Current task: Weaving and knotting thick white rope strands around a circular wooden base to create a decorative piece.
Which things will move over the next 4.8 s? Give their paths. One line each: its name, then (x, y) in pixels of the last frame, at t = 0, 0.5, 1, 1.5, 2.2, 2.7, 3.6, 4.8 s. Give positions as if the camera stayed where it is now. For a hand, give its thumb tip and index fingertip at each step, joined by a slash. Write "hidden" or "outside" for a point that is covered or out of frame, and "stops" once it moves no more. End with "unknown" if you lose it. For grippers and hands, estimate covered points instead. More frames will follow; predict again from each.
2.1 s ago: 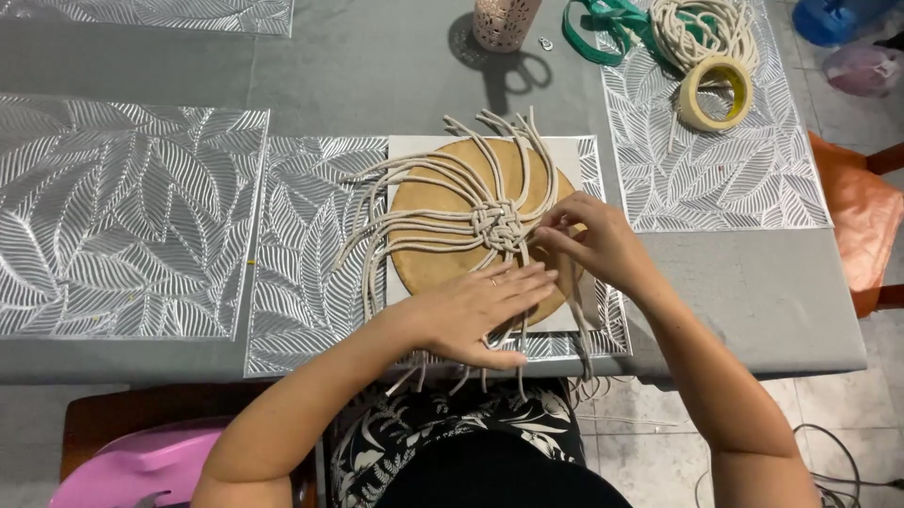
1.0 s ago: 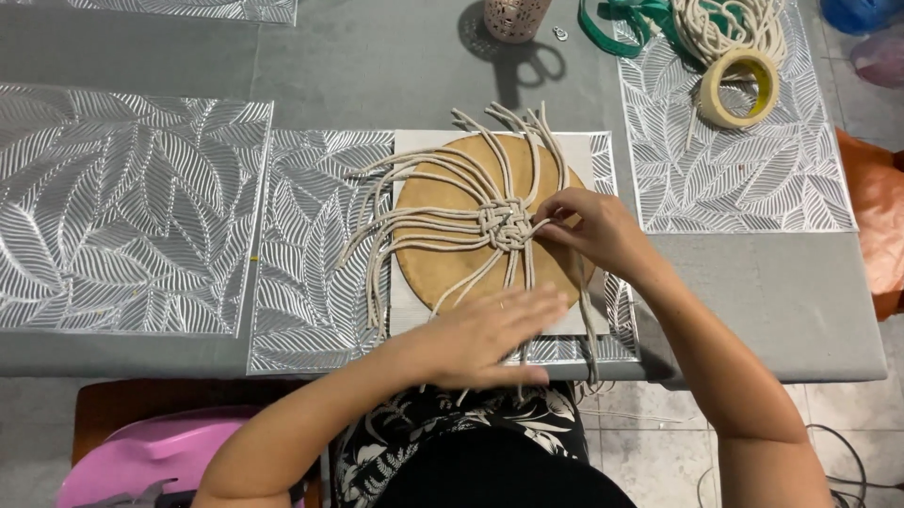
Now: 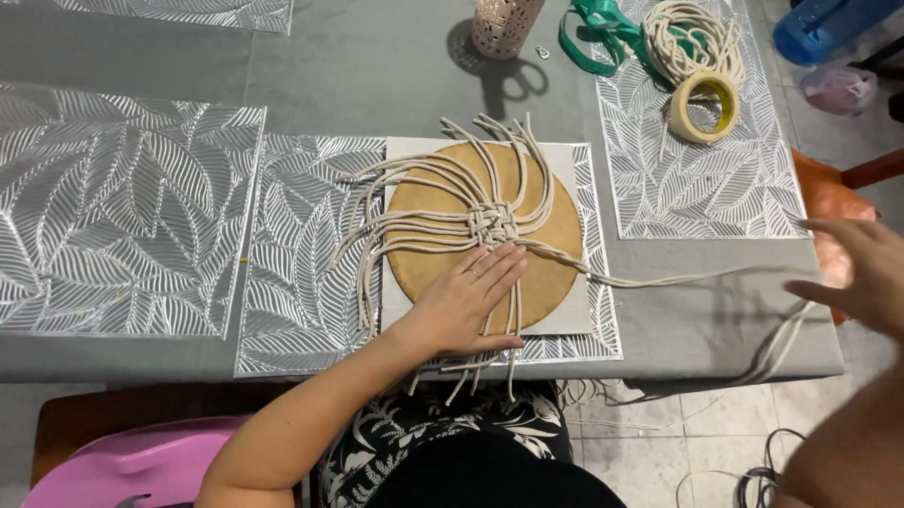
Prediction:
long pair of white weaving cords: (678, 278) (592, 267) (681, 279) (630, 317) (593, 306) (595, 302) (604, 303) (564, 346)
left hand: (523, 349)/(527, 260) (522, 351)/(526, 265) (522, 351)/(524, 264) (522, 353)/(525, 266) (523, 348)/(526, 262) (523, 346)/(524, 262) (414, 367)/(376, 304) (503, 269)/(497, 263)
right hand: (755, 278)/(765, 222) (527, 249)/(532, 241) (796, 317)/(774, 326) unknown

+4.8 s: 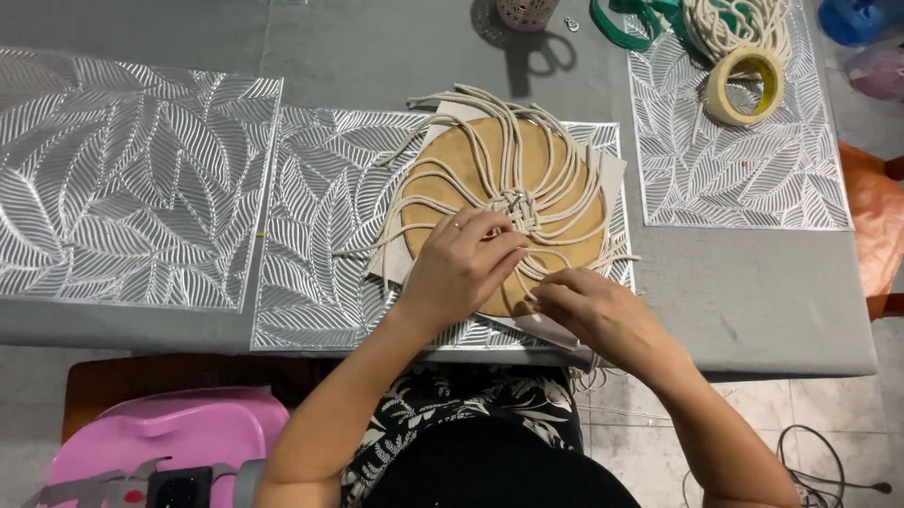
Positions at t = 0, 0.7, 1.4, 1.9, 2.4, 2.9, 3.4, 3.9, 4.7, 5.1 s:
long pair of white weaving cords: (582, 333) (591, 339) (595, 344) (593, 333) (591, 311) (589, 314) (584, 315) (581, 314) (590, 328) (599, 333)
left hand: (522, 251)/(516, 245) (529, 257)/(527, 256) (525, 245)/(522, 239) (507, 324)/(511, 309) (483, 326)/(501, 295) (495, 332)/(515, 263) (482, 341)/(517, 263) (476, 339)/(513, 265) (503, 288)/(506, 269) (542, 249)/(534, 252)
right hand: (543, 306)/(537, 297) (541, 288)/(539, 274) (549, 292)/(536, 277) (540, 288)/(547, 241) (551, 241)/(553, 230) (543, 248)/(548, 237) (538, 257)/(546, 251) (534, 248)/(539, 248) (565, 270)/(551, 271) (554, 276)/(554, 272)

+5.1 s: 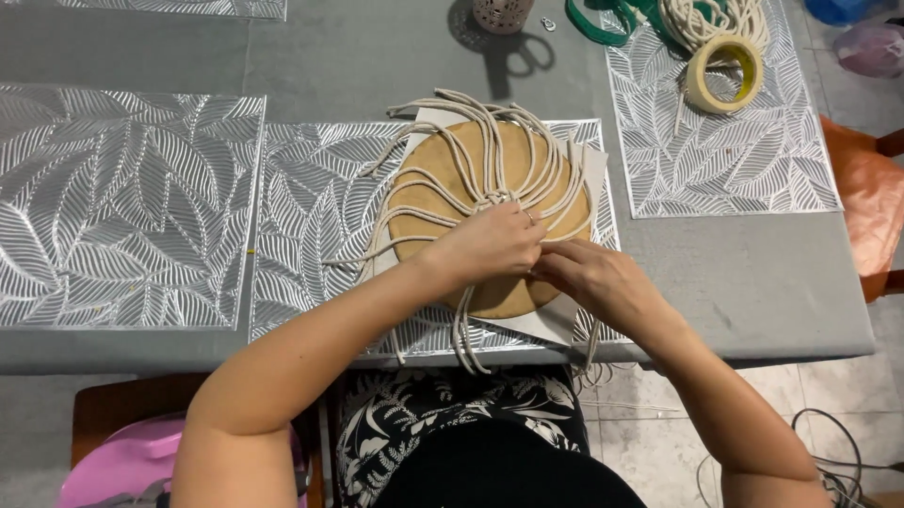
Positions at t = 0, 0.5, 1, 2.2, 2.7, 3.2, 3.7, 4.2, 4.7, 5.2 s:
long pair of white weaving cords: (588, 327) (593, 330) (587, 321) (588, 297) (591, 298) (629, 290) (627, 301) (626, 296) (617, 291) (618, 289)
left hand: (529, 248)/(521, 251) (531, 244)/(535, 235) (520, 299)/(512, 288) (499, 366)/(533, 288) (519, 334)/(538, 262) (513, 329)/(529, 258) (552, 228)/(544, 229) (561, 232)/(553, 216) (529, 349)/(562, 316) (537, 337)/(560, 266)
right hand: (541, 274)/(541, 269) (546, 278)/(541, 269) (544, 272)/(538, 261) (531, 223)/(532, 214) (533, 228)/(542, 220) (575, 239)/(577, 235) (565, 242)/(574, 237) (568, 244)/(571, 239) (555, 231)/(553, 208) (544, 235)/(548, 218)

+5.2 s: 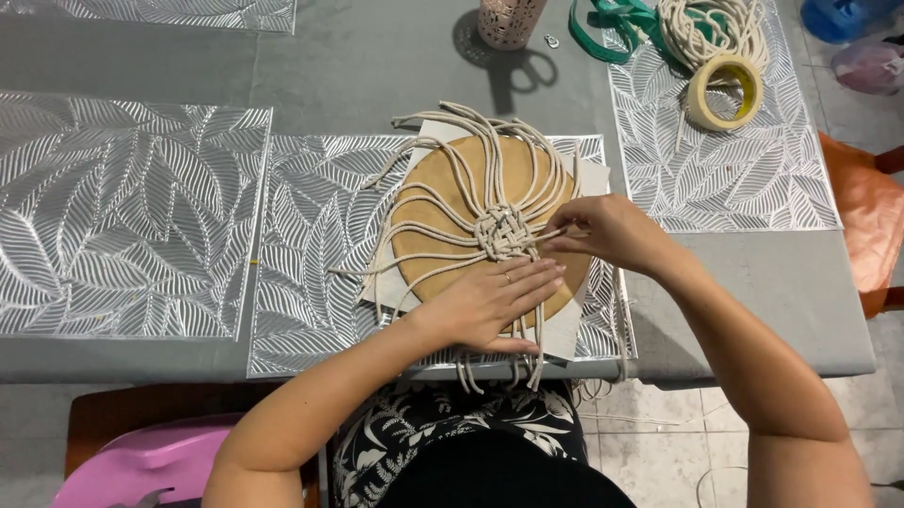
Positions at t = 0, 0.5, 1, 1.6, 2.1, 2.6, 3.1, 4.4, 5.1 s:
long pair of white weaving cords: (621, 308) (614, 300) (636, 300) (632, 305) (629, 315) (573, 312) (597, 342) (604, 357) (602, 350)
left hand: (539, 354)/(564, 283) (544, 355)/(560, 275) (542, 353)/(559, 268) (430, 318)/(418, 274) (387, 312)/(376, 302) (375, 300)/(370, 289) (492, 323)/(490, 292) (529, 261)/(524, 265) (518, 278)/(522, 276)
right hand: (547, 252)/(552, 235) (550, 230)/(552, 223) (595, 234)/(593, 234) (571, 186)/(570, 170) (565, 192)/(570, 179) (565, 318)/(571, 305) (542, 304)/(533, 297) (553, 295)/(559, 300) (553, 289)/(546, 276)

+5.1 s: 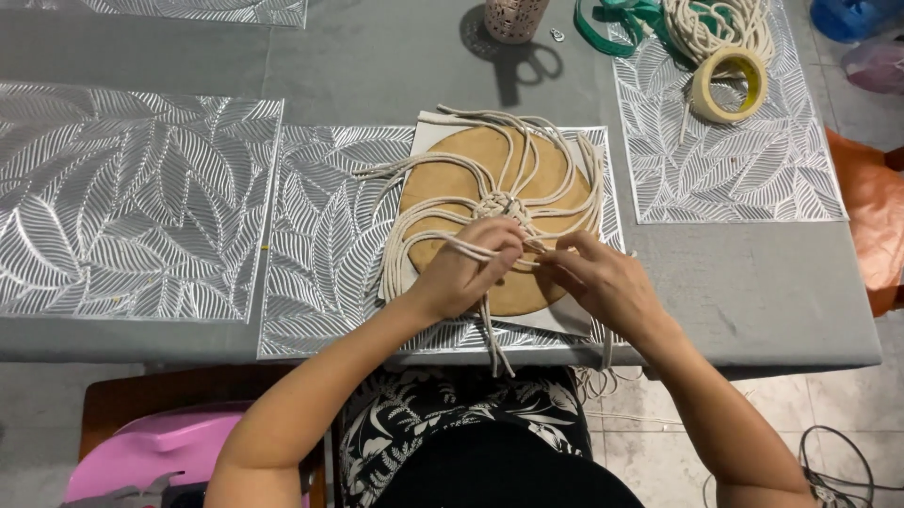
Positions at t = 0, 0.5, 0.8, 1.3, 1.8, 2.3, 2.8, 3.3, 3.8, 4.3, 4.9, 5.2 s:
long pair of white weaving cords: (603, 332) (595, 305) (593, 304) (596, 303) (599, 314) (603, 312) (601, 309) (600, 303) (589, 291) (588, 287) (615, 293) (620, 300)
left hand: (520, 259)/(524, 259) (518, 306)/(529, 282) (519, 315)/(528, 285) (498, 351)/(523, 268) (539, 240)/(533, 241) (538, 240)/(538, 241) (541, 243)/(527, 239) (544, 297)/(532, 293) (543, 316)/(548, 275) (526, 325)/(542, 263) (527, 327)/(538, 258) (542, 263)/(543, 255)
right hand: (554, 273)/(548, 260) (529, 246)/(531, 235) (521, 230)/(529, 222) (543, 251)/(539, 253) (571, 254)/(560, 258) (565, 252)/(563, 250) (567, 254)/(556, 252) (557, 275)/(549, 219) (531, 223)/(532, 215) (534, 226)/(534, 218) (583, 236)/(575, 236) (575, 244)/(565, 242)

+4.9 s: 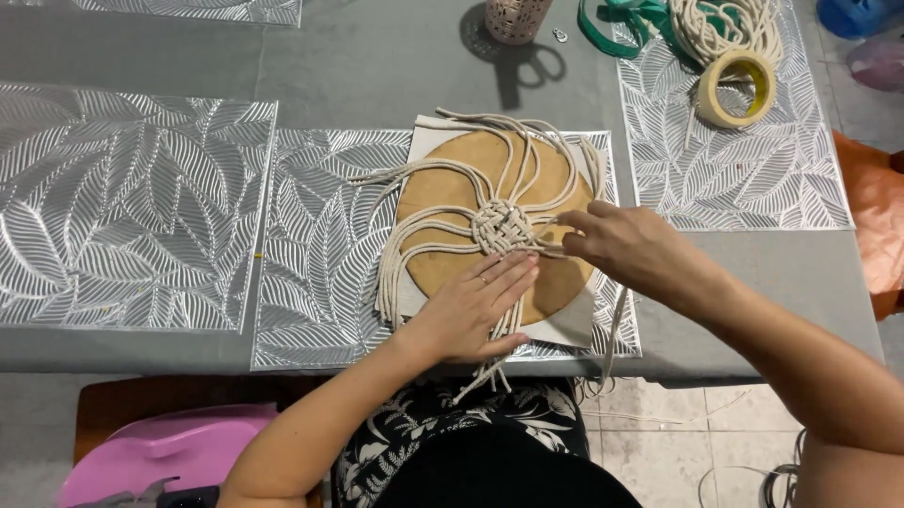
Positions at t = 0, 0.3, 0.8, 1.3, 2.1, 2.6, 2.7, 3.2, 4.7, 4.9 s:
long pair of white weaving cords: (619, 310) (623, 317) (620, 321) (617, 318) (611, 308) (611, 305) (608, 303) (600, 304) (618, 324) (623, 343)
left hand: (528, 344)/(540, 273) (544, 278)/(545, 269) (549, 236)/(548, 243) (577, 246)/(548, 235) (561, 396)/(605, 324) (549, 368)/(568, 280) (548, 371)/(567, 280) (552, 336)/(557, 251) (545, 345)/(549, 261) (546, 347)/(549, 261)
right hand: (586, 251)/(578, 251) (578, 259)/(568, 257) (571, 262)/(574, 254) (575, 263)/(572, 253) (558, 246)/(557, 223) (546, 242)/(551, 232) (541, 228)/(542, 219) (539, 225)/(541, 215) outside (554, 269)/(557, 242)

